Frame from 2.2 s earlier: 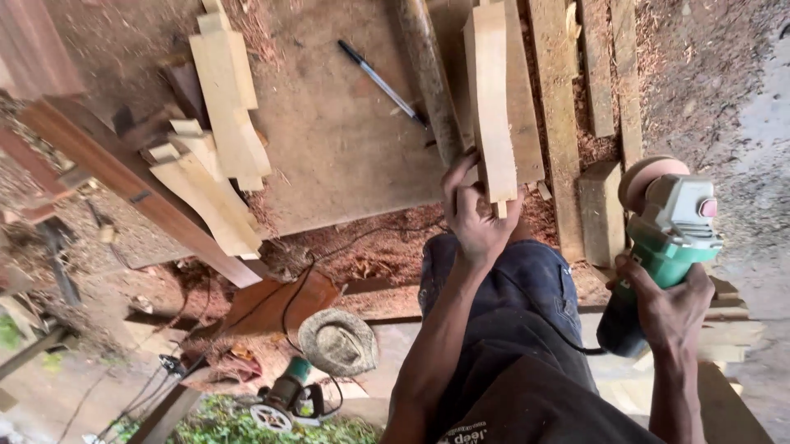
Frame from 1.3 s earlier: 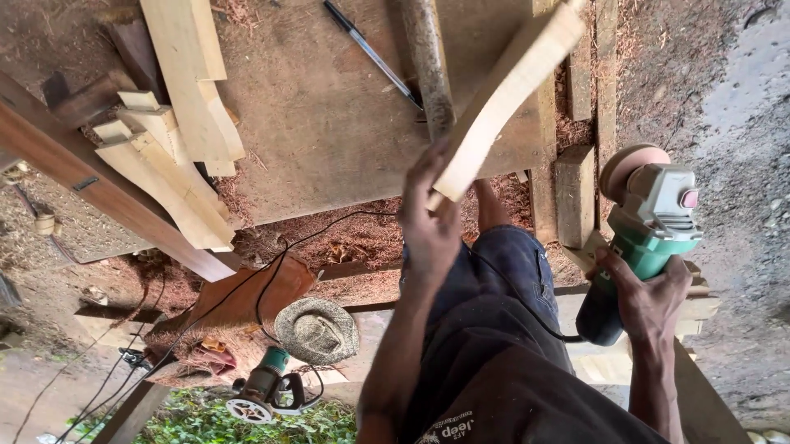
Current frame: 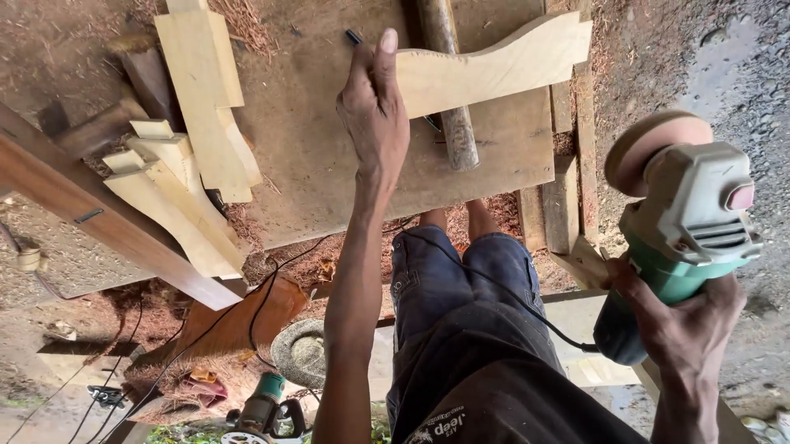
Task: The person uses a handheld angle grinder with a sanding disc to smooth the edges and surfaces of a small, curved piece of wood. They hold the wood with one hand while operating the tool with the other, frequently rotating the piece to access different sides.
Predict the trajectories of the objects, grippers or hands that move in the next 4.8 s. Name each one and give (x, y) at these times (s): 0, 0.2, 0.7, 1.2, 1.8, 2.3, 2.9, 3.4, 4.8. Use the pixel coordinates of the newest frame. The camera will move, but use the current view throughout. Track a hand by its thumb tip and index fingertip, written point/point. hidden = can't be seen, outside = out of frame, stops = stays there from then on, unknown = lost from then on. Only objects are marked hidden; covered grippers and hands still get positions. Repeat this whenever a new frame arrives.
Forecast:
curved light wood piece: (481, 74) (494, 79) (563, 112) (534, 113) (508, 106) (483, 104) (485, 101) (492, 97) (483, 98)
green and grey angle grinder: (676, 234) (683, 242) (673, 257) (663, 256) (599, 195) (570, 186) (584, 184) (609, 184) (585, 179)
left hand: (388, 47)/(387, 79) (434, 91)/(405, 77) (554, 182)/(535, 191) (463, 147)/(453, 115) (460, 114)/(464, 102) (458, 110)/(462, 101) stops
right hand: (619, 267)/(661, 253) (625, 269)/(657, 258) (625, 272)/(659, 268) (613, 276)/(641, 264) (553, 231)/(600, 198) (530, 218)/(565, 189) (544, 214)/(587, 193) (565, 214)/(612, 203) (547, 212)/(587, 192)

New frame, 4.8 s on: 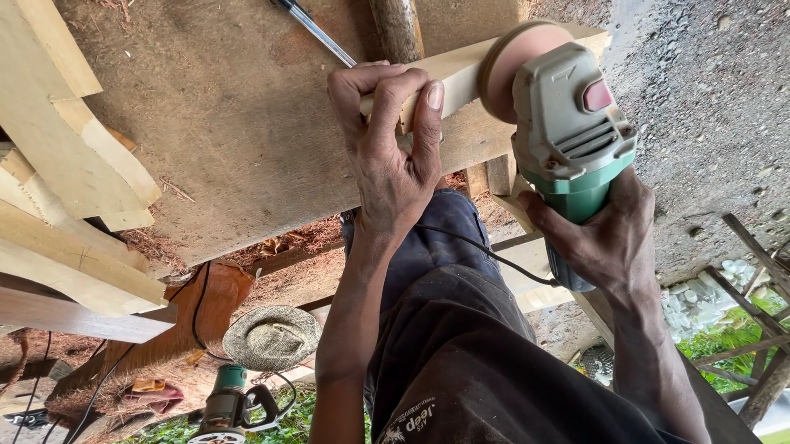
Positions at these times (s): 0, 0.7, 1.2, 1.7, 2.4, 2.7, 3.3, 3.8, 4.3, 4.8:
curved light wood piece: (467, 74) (493, 66) (509, 57) (511, 58) (468, 109) (470, 109) (479, 81) (455, 79) (432, 92) (438, 91)
green and grey angle grinder: (571, 154) (606, 149) (672, 145) (610, 143) (680, 172) (672, 175) (639, 167) (593, 158) (545, 163) (548, 157)
left hand: (433, 90)/(431, 81) (433, 88)/(432, 81) (437, 83)/(432, 79) (440, 83)/(436, 75) (420, 162)/(410, 163) (418, 157)/(446, 114) (417, 137)/(419, 85) (366, 125)/(403, 72) (371, 114)/(387, 93) (371, 115)/(387, 87)
right hand: (532, 197)/(571, 168) (559, 188)/(615, 157) (605, 184)/(650, 166) (563, 184)/(613, 160) (622, 199)/(660, 180) (615, 205)/(653, 177) (582, 209)/(614, 194) (541, 205)/(587, 176) (500, 213)/(534, 174) (512, 201)/(539, 168)

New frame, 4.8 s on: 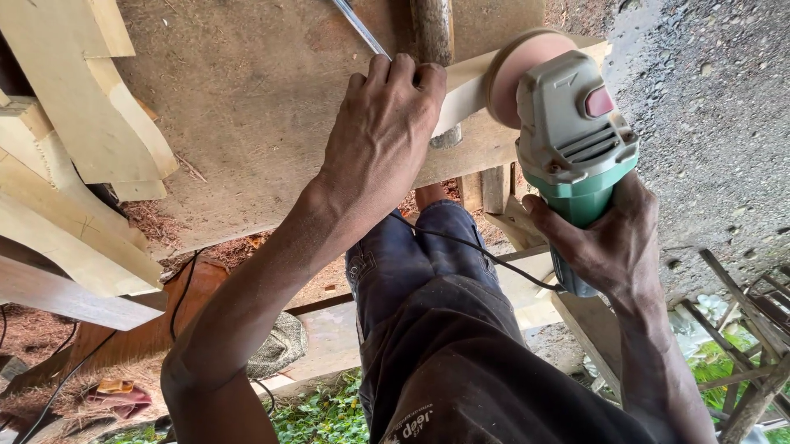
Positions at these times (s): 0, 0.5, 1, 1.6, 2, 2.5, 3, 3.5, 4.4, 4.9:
curved light wood piece: (475, 86) (487, 82) (493, 78) (491, 82) (497, 77) (502, 72) (504, 73) (511, 69) stops
green and grey angle grinder: (575, 158) (592, 152) (612, 150) (607, 155) (620, 146) (666, 140) (625, 140) (666, 142) (645, 139) (650, 134)
left hand: (406, 105)/(426, 78) (406, 108)/(424, 81) (407, 108)/(425, 88) (412, 109)/(428, 88) (409, 115)/(428, 82) (403, 132)/(435, 88) (413, 140)/(440, 77) (421, 135)/(449, 74) stops
right hand: (537, 198)/(564, 170) (550, 195)/(596, 163) (567, 192)/(613, 164) (563, 200)/(613, 169) (577, 187)/(628, 146) (609, 177)/(652, 150) (589, 185)/(635, 154) (621, 181)/(658, 146) (605, 180)/(640, 140) (608, 172)/(637, 149)

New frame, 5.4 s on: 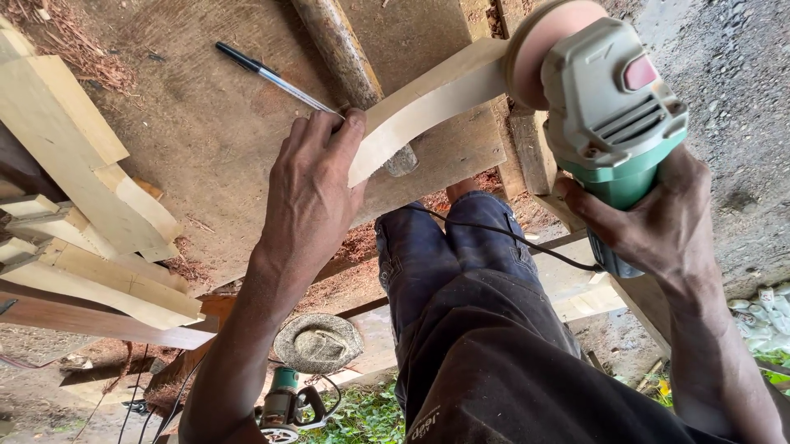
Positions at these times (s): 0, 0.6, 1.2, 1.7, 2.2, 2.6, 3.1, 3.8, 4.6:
curved light wood piece: (430, 99) (427, 98) (434, 114) (442, 129) (426, 108) (406, 109) (399, 114) (388, 120) (407, 109)
green and grey angle grinder: (612, 133) (633, 125) (666, 130) (664, 164) (630, 169) (587, 159) (547, 160) (527, 160) (567, 144)
left hand: (361, 182)/(361, 119) (358, 180)/(359, 118) (365, 172)/(370, 126) (372, 185)/(393, 149) (376, 178)/(366, 120) (361, 168)/(359, 124) (333, 164)/(356, 129) (337, 165)/(348, 139) (351, 167)/(355, 132)
right hand: (563, 184)/(600, 136) (577, 178)/(622, 130) (603, 176)/(644, 144) (605, 202)/(646, 167) (572, 214)/(610, 193) (538, 206)/(586, 168) (508, 210)/(554, 165) (496, 211)/(538, 160) (528, 193)/(577, 151)

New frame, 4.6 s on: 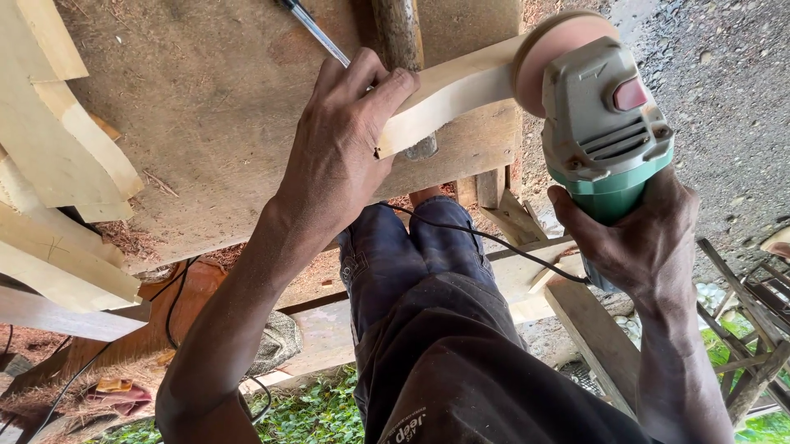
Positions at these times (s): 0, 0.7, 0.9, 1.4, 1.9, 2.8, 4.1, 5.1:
curved light wood piece: (469, 84) (472, 81) (472, 82) (477, 79) (476, 82) (478, 80) (485, 110) (596, 141)
green and grey angle grinder: (605, 150) (615, 153) (592, 153) (663, 142) (625, 152) (638, 146) (655, 190) (651, 223)
left hand: (384, 139)/(410, 98) (386, 139)/(416, 92) (387, 134)/(419, 94) (391, 140)/(425, 85) (395, 132)/(431, 79) (405, 134)/(435, 73) (411, 127)/(441, 125) (585, 235)/(558, 224)
right hand: (561, 193)/(607, 159) (566, 202)/(614, 156) (558, 197)/(616, 135) (604, 179)/(634, 148) (583, 190)/(620, 155) (597, 188)/(637, 142) (603, 214)/(635, 201) (598, 240)/(626, 224)

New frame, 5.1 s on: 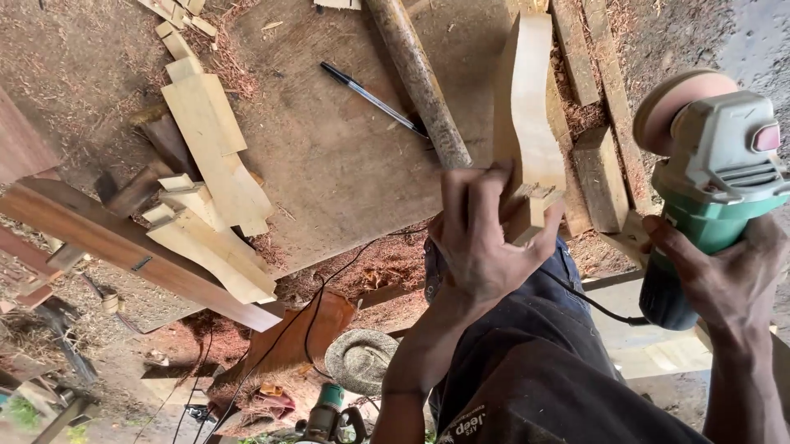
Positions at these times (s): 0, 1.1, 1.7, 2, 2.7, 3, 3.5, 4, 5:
curved light wood piece: (528, 111) (475, 99) (445, 107) (438, 110) (443, 108) (446, 104) (449, 102) (438, 106) (447, 100)
green and grey angle grinder: (710, 195) (628, 187) (564, 169) (552, 168) (576, 163) (589, 161) (584, 159) (565, 160) (571, 156)
left hand: (550, 192)/(509, 181) (420, 123)/(399, 111) (413, 125)/(395, 117) stops
right hand: (645, 220)/(685, 201) (574, 229)/(620, 193) (525, 210)/(561, 182) (519, 210)/(553, 181) (540, 203)/(586, 179) (551, 201)/(601, 178) (545, 202)/(578, 184) (525, 200)/(567, 177) (530, 196)/(564, 172)

